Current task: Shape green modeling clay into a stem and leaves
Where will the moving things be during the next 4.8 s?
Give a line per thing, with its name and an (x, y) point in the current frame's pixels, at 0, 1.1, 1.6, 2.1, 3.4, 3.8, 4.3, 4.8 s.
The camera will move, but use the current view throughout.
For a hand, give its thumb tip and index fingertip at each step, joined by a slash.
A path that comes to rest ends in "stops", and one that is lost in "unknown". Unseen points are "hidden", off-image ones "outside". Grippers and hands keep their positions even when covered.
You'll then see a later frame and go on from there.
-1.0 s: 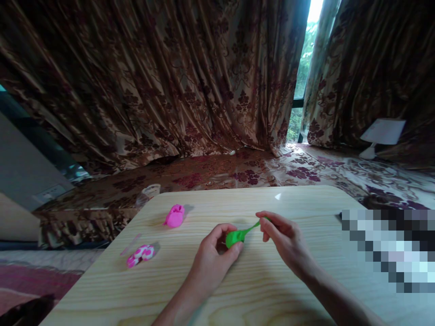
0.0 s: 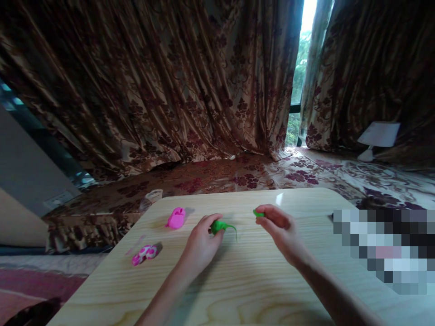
green modeling clay: (218, 227) hidden (226, 228) (205, 253) (230, 237) (203, 264) (229, 227) (230, 226)
left hand: (222, 230)/(223, 218) (216, 210)/(231, 200) (199, 220)/(221, 201) (198, 220)/(227, 204) (213, 222)/(237, 208) (213, 221)/(235, 205) (220, 222)/(245, 210) (224, 226)/(252, 216)
right hand: (260, 215)/(259, 211) (216, 229)/(216, 202) (215, 232)/(219, 197) (208, 258)/(216, 211) (221, 250)/(230, 212) (212, 271)/(220, 221) (222, 249)/(229, 210) (224, 251)/(232, 210)

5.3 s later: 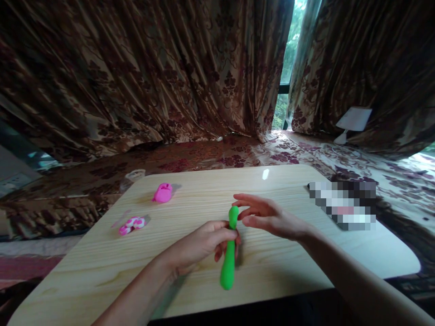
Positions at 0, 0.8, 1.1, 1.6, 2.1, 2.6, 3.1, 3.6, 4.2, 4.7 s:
green modeling clay: (230, 248) (227, 229) (226, 226) (225, 221) (234, 233) (231, 237) (234, 229) (225, 227) (232, 243) (233, 236)
left hand: (238, 234)/(242, 245) (215, 237)/(220, 226) (205, 233)/(208, 223) (189, 226)/(192, 217) (212, 249)/(212, 216) (227, 264)/(222, 225) (229, 270)/(226, 228) (209, 240)/(208, 211) (149, 253)/(145, 224) (163, 253)/(162, 223)
right hand: (245, 222)/(234, 199) (249, 231)/(243, 220) (254, 228)/(250, 221) (264, 220)/(260, 216) (260, 242)/(252, 217) (251, 268)/(245, 230) (251, 268)/(247, 230) (242, 261)/(237, 223) (182, 283)/(180, 242) (183, 280)/(185, 237)

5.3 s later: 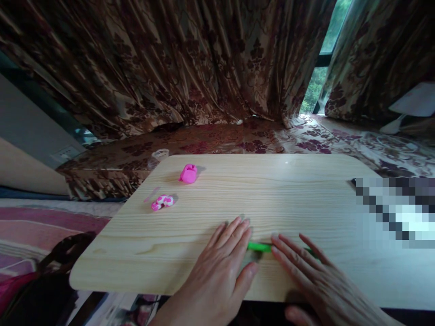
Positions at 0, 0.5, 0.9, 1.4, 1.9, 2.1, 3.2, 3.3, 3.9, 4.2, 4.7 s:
green modeling clay: (266, 248) (265, 226) (272, 228) (277, 236) (276, 250) (274, 235) (275, 253) (274, 235) (265, 232) (263, 229) (267, 242)
left hand: (256, 254)/(257, 220) (264, 249)/(257, 212) (254, 248)/(252, 210) (269, 265)/(266, 222) (280, 279)/(277, 230) (278, 271)/(274, 225) (277, 279)/(275, 232) (277, 273)/(273, 227) (247, 260)/(245, 218) (242, 259)/(241, 219) (243, 257)/(245, 220)
right hand: (285, 292)/(271, 244) (284, 273)/(273, 229) (301, 264)/(290, 222) (308, 276)/(296, 232) (305, 290)/(291, 237) (302, 279)/(292, 232) (301, 294)/(288, 241) (300, 283)/(289, 236) (300, 284)/(287, 236) (296, 269)/(285, 231) (295, 265)/(282, 239)

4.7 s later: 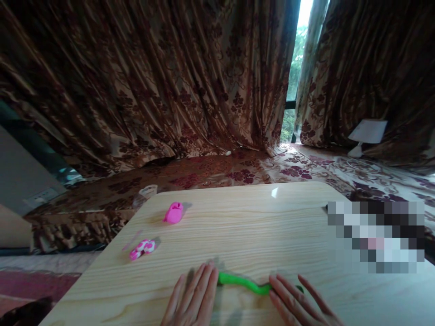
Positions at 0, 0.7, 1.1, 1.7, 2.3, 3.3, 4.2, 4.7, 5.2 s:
green modeling clay: (250, 284) (249, 276) (248, 267) (253, 269) (253, 266) (255, 273) (233, 266) (223, 276) (244, 267)
left hand: (228, 307)/(226, 261) (222, 325)/(222, 270) (225, 321)/(224, 266) (235, 299)/(234, 253) (241, 321)/(237, 262) (258, 321)/(254, 261) (226, 300)/(224, 254) (218, 313)/(219, 263) (207, 280)/(214, 257)
right hand: (282, 309)/(264, 278) (288, 321)/(270, 273) outside/(273, 272) (294, 324)/(275, 270) (295, 323)/(278, 268) outside/(278, 275) (244, 315)/(235, 262) outside/(224, 274) (289, 305)/(268, 271)

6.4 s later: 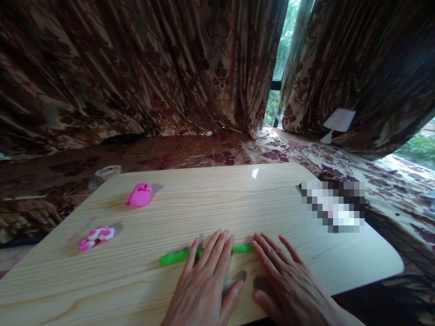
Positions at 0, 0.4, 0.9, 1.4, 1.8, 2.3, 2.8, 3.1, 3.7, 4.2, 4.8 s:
green modeling clay: (235, 249) (233, 249) (228, 245) (231, 252) (228, 246) (229, 254) (230, 248) (231, 248) (242, 246) (214, 259) (213, 270)
right hand: (256, 282)/(247, 240) (254, 284)/(247, 241) (251, 269)/(247, 236) (253, 271)/(246, 243) (252, 277)/(248, 242) (256, 288)/(248, 245) (250, 291)/(240, 247) (252, 293)/(240, 248) (265, 277)/(256, 238) (273, 302)/(260, 254) (272, 308)/(260, 256)

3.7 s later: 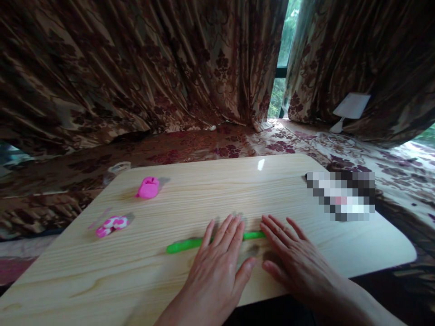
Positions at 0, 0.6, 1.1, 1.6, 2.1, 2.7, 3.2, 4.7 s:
green modeling clay: (245, 235) (219, 247) (219, 257) (231, 242) (220, 248) (217, 243) (219, 248) (236, 251)
right hand: (269, 264)/(259, 228) (277, 287)/(264, 243) (276, 293)/(264, 245) (275, 285)/(263, 240) outside/(161, 266) (173, 300)/(163, 255) (172, 302)/(162, 257) (189, 301)/(182, 256)

